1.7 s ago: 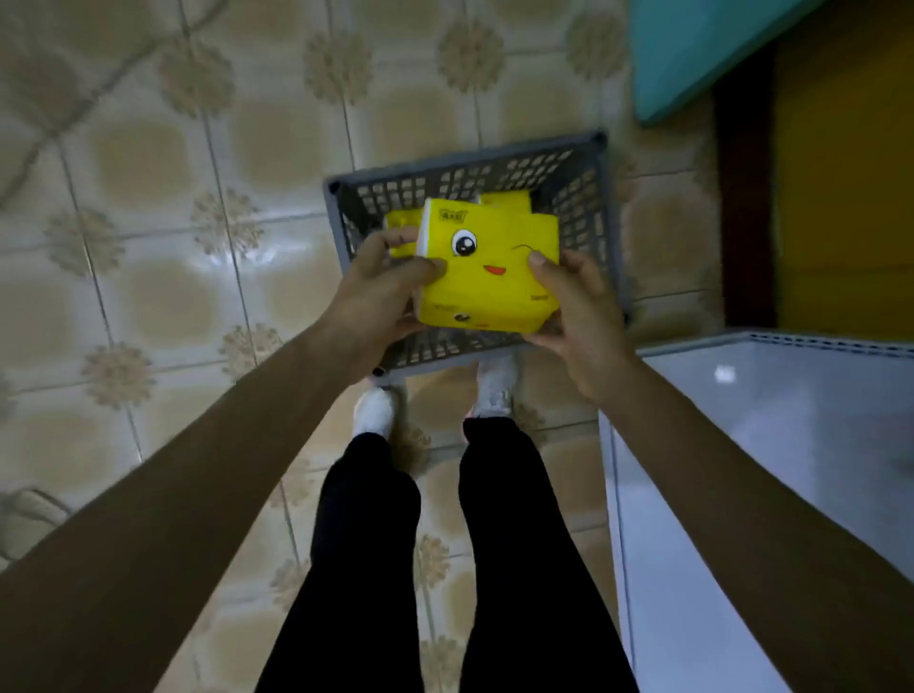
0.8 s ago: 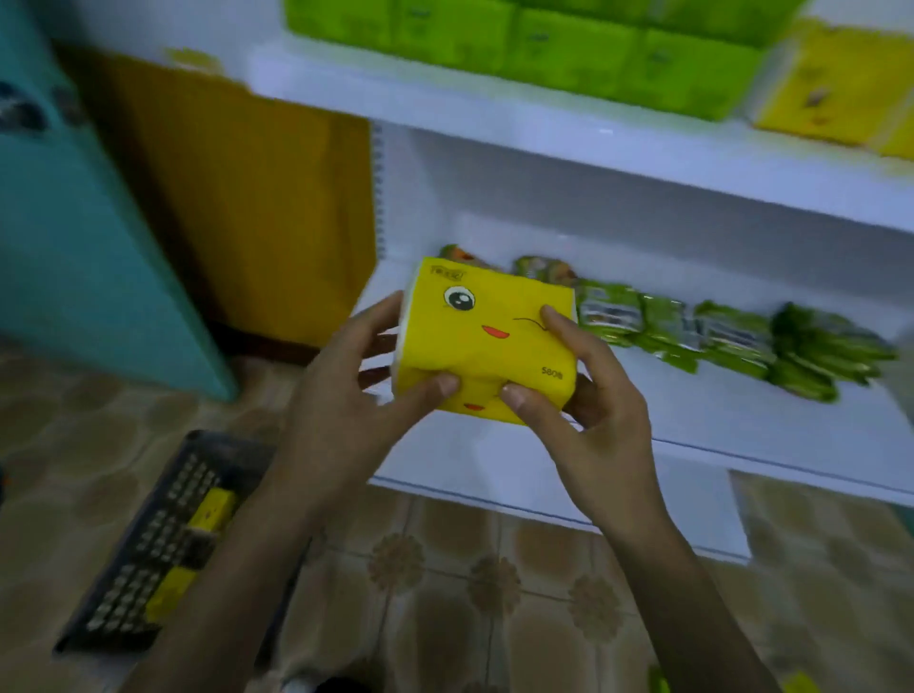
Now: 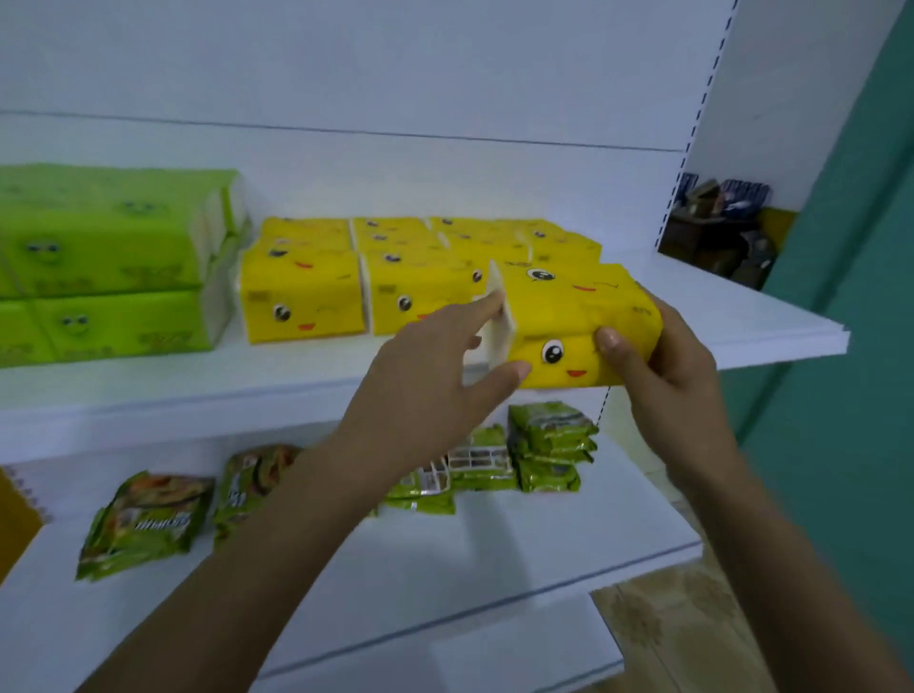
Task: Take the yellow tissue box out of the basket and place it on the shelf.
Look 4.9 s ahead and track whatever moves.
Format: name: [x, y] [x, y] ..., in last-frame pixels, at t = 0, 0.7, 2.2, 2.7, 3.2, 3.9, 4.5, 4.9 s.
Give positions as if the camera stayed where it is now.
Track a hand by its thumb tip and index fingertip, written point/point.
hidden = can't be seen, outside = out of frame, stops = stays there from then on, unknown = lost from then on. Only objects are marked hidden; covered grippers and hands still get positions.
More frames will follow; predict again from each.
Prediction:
yellow tissue pack: [571, 324] [514, 283] hidden hidden hidden hidden hidden hidden
left hand: [539, 361]/[512, 286] [491, 299]/[465, 237] unknown
right hand: [603, 322]/[615, 281] [527, 291]/[542, 260] unknown

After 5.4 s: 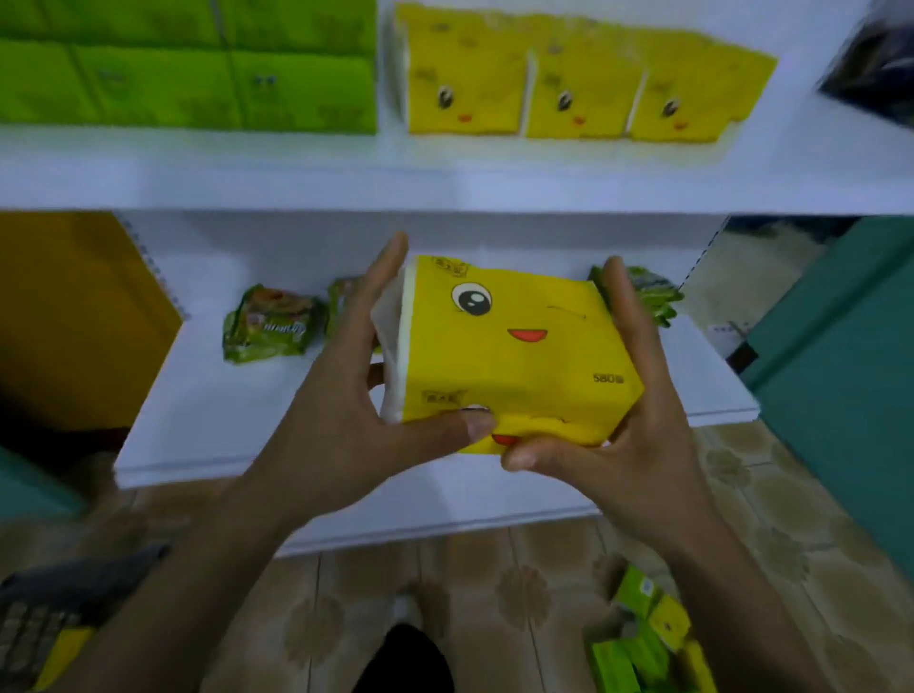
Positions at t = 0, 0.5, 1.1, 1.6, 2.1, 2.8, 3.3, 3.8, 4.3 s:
yellow tissue pack: [511, 354] [809, 55] [789, 118] [761, 106] [745, 108] stops
left hand: [488, 421]/[412, 231] [778, 115]/outside [767, 141]/[787, 31] [767, 120]/[739, 39] [433, 189]/outside outside outside outside outside
right hand: [510, 444]/[607, 253] [811, 83]/outside [802, 135]/[799, 77] [793, 108]/[817, 7] [497, 218]/outside outside outside outside outside

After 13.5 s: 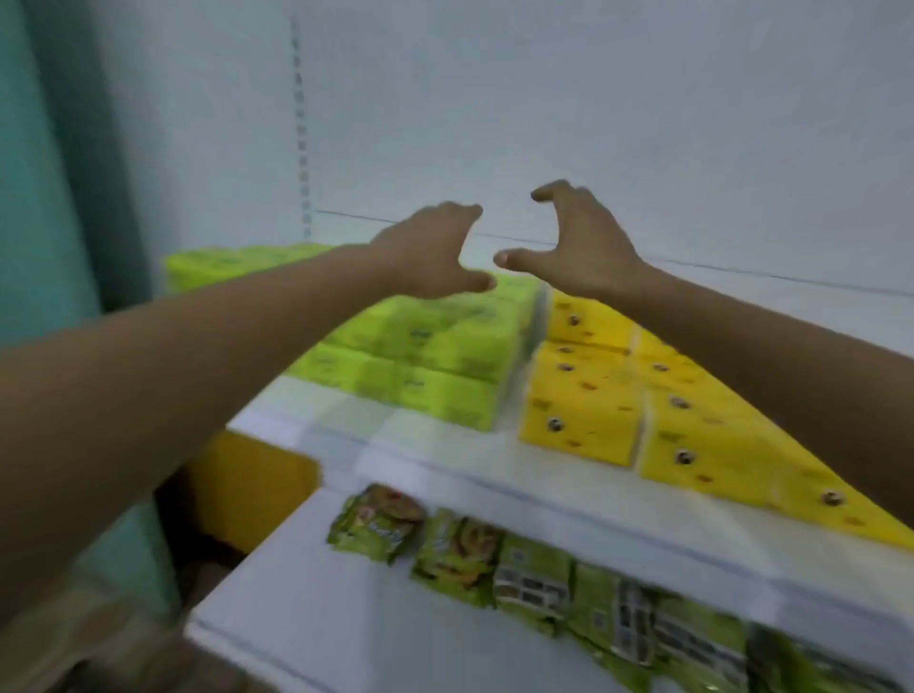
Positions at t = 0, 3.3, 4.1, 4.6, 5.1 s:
yellow tissue pack: hidden [148, 649] outside [827, 321] [814, 338]
left hand: [496, 273]/[477, 194] outside/[90, 572] [831, 234]/[858, 204] [777, 318]/[773, 305] [756, 341]/[756, 304]
right hand: [495, 251]/[531, 190] outside outside [855, 329]/[851, 311] [838, 334]/[823, 312]

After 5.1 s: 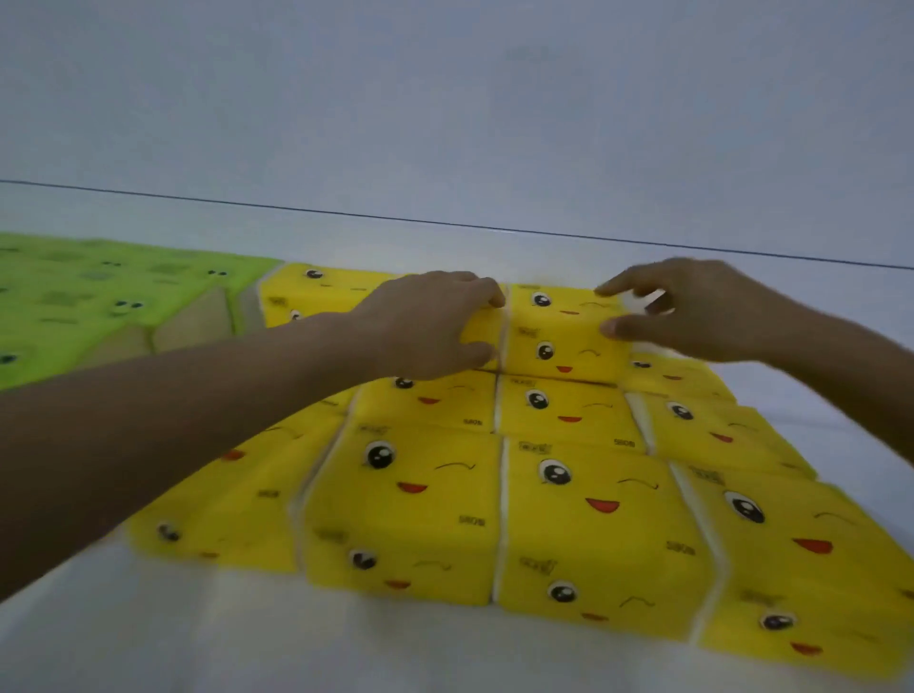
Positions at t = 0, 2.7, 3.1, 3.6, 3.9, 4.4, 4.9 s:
left hand: [501, 342]/[508, 286] outside outside unknown
right hand: [595, 322]/[588, 290] outside outside unknown

